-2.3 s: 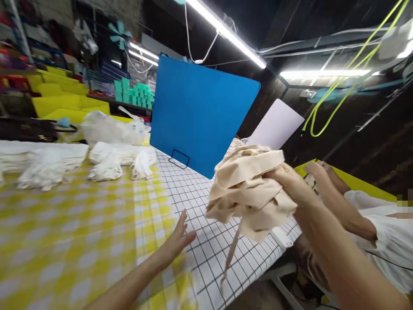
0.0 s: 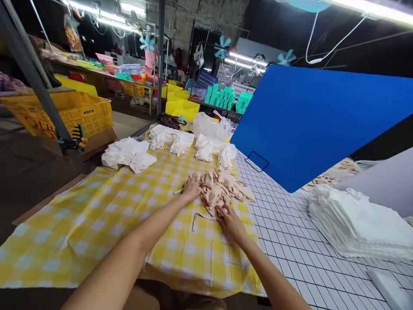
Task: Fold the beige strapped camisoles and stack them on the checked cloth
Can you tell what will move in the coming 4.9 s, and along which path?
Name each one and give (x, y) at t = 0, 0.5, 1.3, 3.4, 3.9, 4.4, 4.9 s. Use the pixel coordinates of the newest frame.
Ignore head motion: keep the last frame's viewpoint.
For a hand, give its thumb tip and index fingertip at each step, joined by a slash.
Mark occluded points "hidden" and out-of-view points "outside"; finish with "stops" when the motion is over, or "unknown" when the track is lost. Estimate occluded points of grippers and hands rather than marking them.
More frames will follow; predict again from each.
bunch of beige camisoles: (219, 189) (222, 175) (223, 181) stops
beige strapped camisole: hidden hidden (268, 144) (189, 235) stops
left hand: (201, 192)/(200, 182) (211, 177)/(208, 164) (219, 185)/(220, 180) unknown
right hand: (219, 218)/(215, 209) (231, 182)/(229, 179) (285, 113)/(282, 119) unknown

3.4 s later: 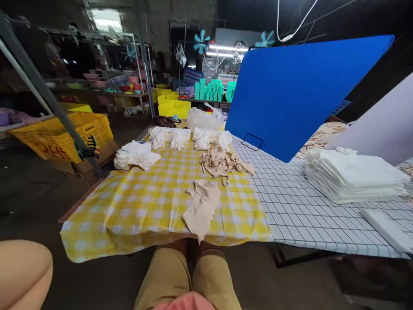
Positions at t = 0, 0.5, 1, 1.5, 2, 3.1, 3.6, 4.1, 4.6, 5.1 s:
beige strapped camisole: (202, 208) (202, 208) (202, 208) (202, 207) (208, 191) (217, 158) (218, 179) (207, 191) (204, 189) (204, 186)

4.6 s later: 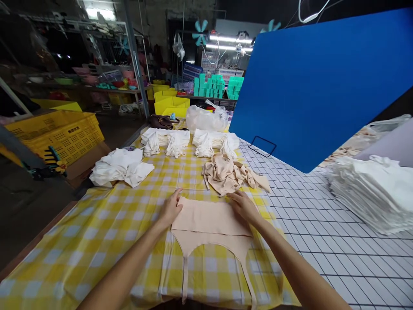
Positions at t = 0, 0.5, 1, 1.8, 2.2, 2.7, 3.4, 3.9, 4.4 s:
beige strapped camisole: (210, 224) (211, 223) (212, 228) (217, 224) (217, 224) (218, 230) (219, 242) (217, 233) (213, 229)
left hand: (179, 205)/(183, 189) (200, 229)/(202, 207) (177, 207)/(174, 202) (205, 223)/(203, 204) (247, 266)/(245, 233) (266, 282)/(258, 249) (258, 271)/(257, 248) (264, 278)/(263, 277) (239, 256)/(235, 262)
right hand: (232, 200)/(226, 197) (230, 208)/(226, 195) (247, 213)/(248, 218) (239, 220)/(235, 208) outside unknown

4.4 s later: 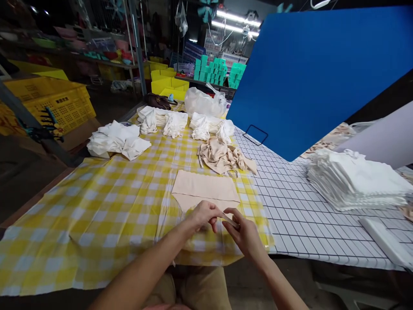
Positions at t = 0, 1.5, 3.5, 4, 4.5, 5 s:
left hand: (224, 215)/(221, 219) (219, 193)/(218, 195) (186, 215)/(192, 200) (182, 213)/(192, 200) (207, 216)/(206, 228) (193, 203)/(194, 205)
right hand: (224, 220)/(223, 216) (225, 193)/(224, 198) (196, 274)/(192, 281) (229, 243)/(222, 241) (211, 212)/(203, 208) (206, 211)/(200, 211)

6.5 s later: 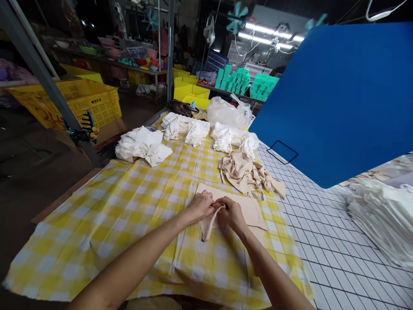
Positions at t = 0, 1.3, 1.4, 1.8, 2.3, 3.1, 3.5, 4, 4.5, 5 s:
beige strapped camisole: (230, 212) (230, 213) (226, 209) (229, 209) (236, 208) (231, 259) (233, 261) (251, 269) (225, 240) (221, 239)
left hand: (218, 207)/(213, 211) (204, 203)/(212, 201) (199, 190)/(201, 183) (199, 194)/(198, 191) (212, 185)/(210, 185) (181, 254)/(191, 259) (182, 253)/(192, 257) (203, 216)/(201, 216) (196, 205)/(196, 209) (179, 208)/(175, 208)
right hand: (221, 209)/(214, 207) (229, 260)/(219, 245) (254, 225)/(251, 218) (253, 206)/(257, 207) (265, 206)/(265, 208) (281, 294)/(268, 289) (284, 296)/(270, 292) (306, 258)/(300, 265) (260, 227)/(262, 238) (268, 233)/(266, 243)

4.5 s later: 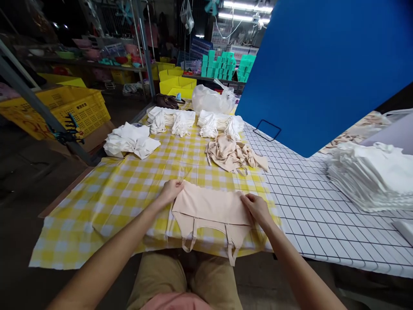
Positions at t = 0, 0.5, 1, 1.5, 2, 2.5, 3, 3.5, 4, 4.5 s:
beige strapped camisole: (212, 210) (199, 203) (119, 195) (136, 194) (147, 182) stops
beige strapped camisole: hidden hidden hidden hidden hidden hidden hidden hidden (220, 178) (228, 200)
left hand: (184, 185)/(185, 189) (161, 184)/(161, 187) (44, 189)/(58, 189) (104, 176)/(107, 180) (119, 167)/(122, 169) (129, 184)/(131, 173) (159, 192)/(161, 178) (177, 201)/(182, 185) (224, 222)/(214, 185) (209, 209)/(213, 207)
right hand: (242, 195)/(245, 204) (238, 193)/(240, 203) (184, 182)/(193, 197) (172, 176)/(179, 185) (179, 170)/(180, 175) (170, 183)/(169, 175) (195, 195)/(192, 187) (225, 167)/(224, 165) (225, 176)/(226, 181) (241, 179)/(243, 181)

